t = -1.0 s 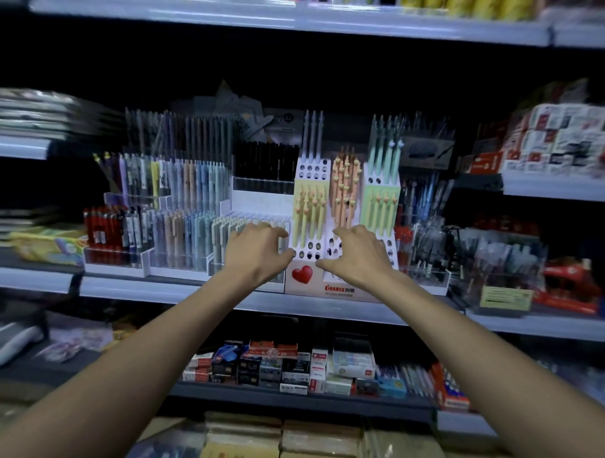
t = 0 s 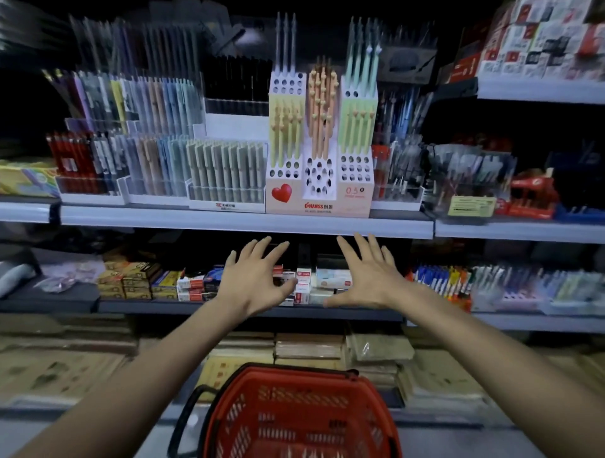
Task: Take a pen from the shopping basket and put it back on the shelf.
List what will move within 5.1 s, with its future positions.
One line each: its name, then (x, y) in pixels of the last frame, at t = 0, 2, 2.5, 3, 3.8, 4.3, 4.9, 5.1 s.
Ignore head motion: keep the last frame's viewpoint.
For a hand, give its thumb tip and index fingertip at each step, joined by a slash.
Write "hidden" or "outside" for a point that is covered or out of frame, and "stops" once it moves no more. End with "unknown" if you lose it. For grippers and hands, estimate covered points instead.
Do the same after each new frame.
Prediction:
pale yellow pen: hidden hidden hidden (305, 450) (277, 418) (290, 428) (286, 425) (288, 424)
pale yellow pen: hidden hidden hidden (336, 452) (324, 416) (323, 423) (322, 418) (320, 416)
left hand: (296, 277)/(286, 240) outside unknown
right hand: (321, 302)/(341, 235) outside unknown

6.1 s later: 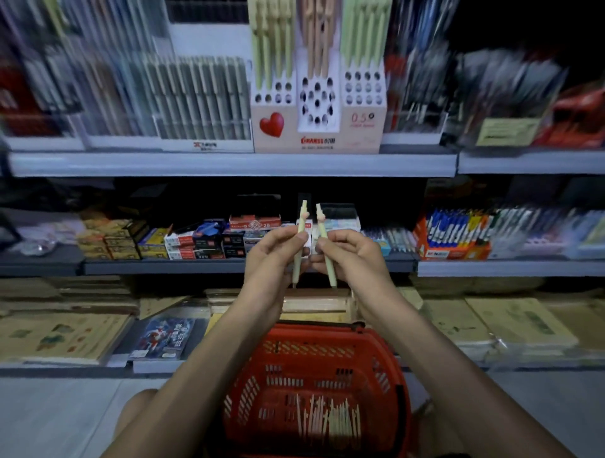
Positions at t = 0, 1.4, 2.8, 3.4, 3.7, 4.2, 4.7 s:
pale yellow pen: (300, 243) (298, 92) (280, 57) (278, 49) (278, 57) stops
pale yellow pen: (326, 246) (336, 67) (303, 41) (308, 38) (322, 65) (333, 58) (310, 87)
left hand: (304, 238)/(304, 234) (295, 85)/(298, 83) (275, 58)/(277, 65) (275, 63)/(276, 71) (275, 76)/(273, 79) (281, 92)/(281, 100) (304, 93)/(303, 92)
right hand: (321, 241)/(321, 242) (299, 79)/(303, 75) (283, 56)/(286, 61) (284, 59)/(293, 65) (306, 84)/(316, 83) (335, 64)/(333, 74) (311, 73)/(311, 71)

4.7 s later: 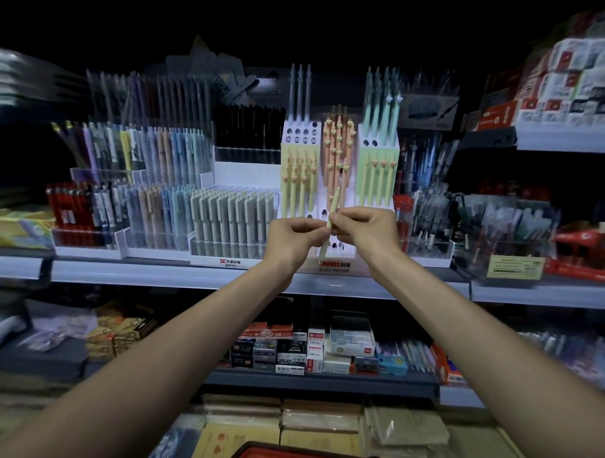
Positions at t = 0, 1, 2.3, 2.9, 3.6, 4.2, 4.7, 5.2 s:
pale yellow pen: (330, 225) (311, 194) (311, 195) (311, 195) (311, 195) hidden hidden hidden
left hand: (325, 232)/(324, 230) (310, 194)/(308, 198) (292, 212)/(296, 216) (304, 306)/(284, 254) (321, 429)/(306, 371) outside outside outside
right hand: (332, 217)/(332, 218) (311, 189)/(311, 183) (350, 214)/(339, 197) (326, 323)/(360, 260) (346, 454)/(371, 377) outside outside outside

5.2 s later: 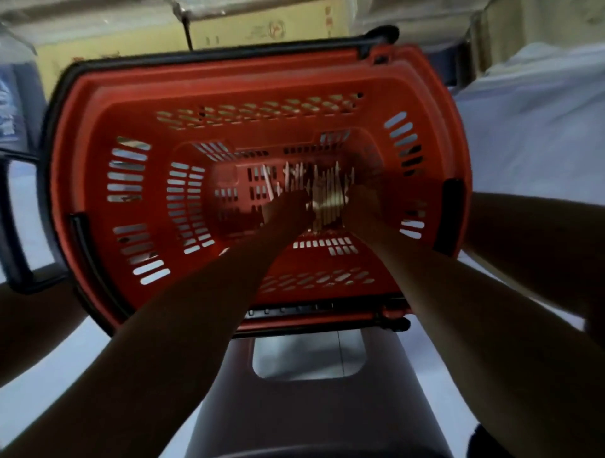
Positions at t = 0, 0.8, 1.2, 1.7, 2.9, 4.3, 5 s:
pale yellow pen: hidden hidden (304, 189) (239, 196) hidden hidden hidden
pale yellow pen: hidden hidden (334, 185) (340, 155) (296, 239) hidden hidden
left hand: (311, 209)/(308, 197) (316, 194)/(307, 191) (306, 197)/(300, 204) (260, 187)/(257, 190) (160, 291)/(183, 288) unknown
right hand: (356, 199)/(355, 196) (347, 184)/(350, 182) (337, 189)/(349, 183) (324, 156)/(340, 156) (295, 258)/(288, 259) unknown

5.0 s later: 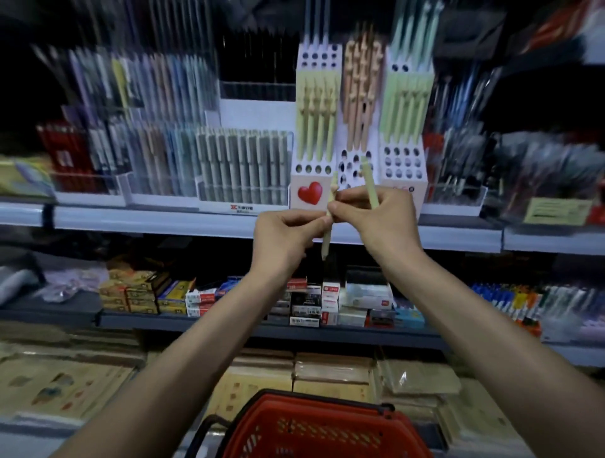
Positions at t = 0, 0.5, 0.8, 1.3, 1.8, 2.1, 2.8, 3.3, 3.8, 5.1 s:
pale yellow pen: (329, 217) (304, 128) (301, 139) stops
pale yellow pen: (372, 190) (342, 91) (334, 106) (325, 119) (342, 118) (346, 164) (344, 184) (329, 178) (313, 137) (311, 147)
left hand: (329, 219)/(327, 217) (306, 125)/(307, 127) (300, 135)/(300, 139) (295, 141)/(298, 146) (293, 148)/(294, 155) (297, 177)/(299, 182) (336, 185)/(339, 184) (329, 182)/(328, 181) (314, 129)/(313, 133) (307, 147)/(305, 157)
right hand: (330, 204)/(337, 199) (307, 117)/(312, 109) (301, 128)/(308, 122) (300, 136)/(305, 134) (311, 143)/(315, 139) (341, 171)/(340, 178) (353, 172)/(340, 174) (335, 166)/(336, 158) (313, 117)/(315, 108) (316, 139)/(314, 141)

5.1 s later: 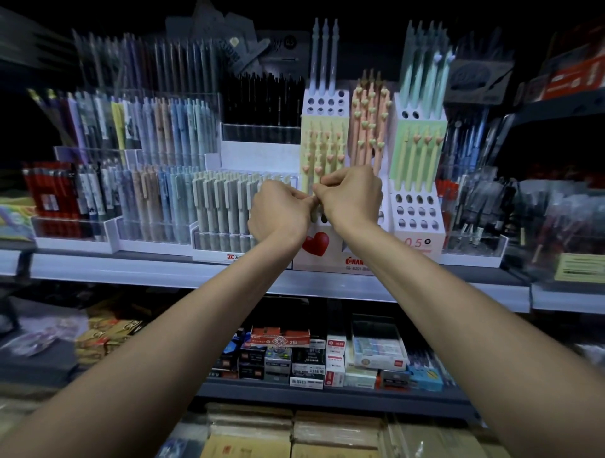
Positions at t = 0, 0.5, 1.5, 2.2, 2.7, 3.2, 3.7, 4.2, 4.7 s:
left hand: (312, 194)/(311, 205) (308, 225)/(307, 231) (360, 434)/(331, 366) outside outside outside outside outside outside
right hand: (323, 186)/(320, 188) (333, 202)/(337, 221) outside/(403, 370) outside unknown

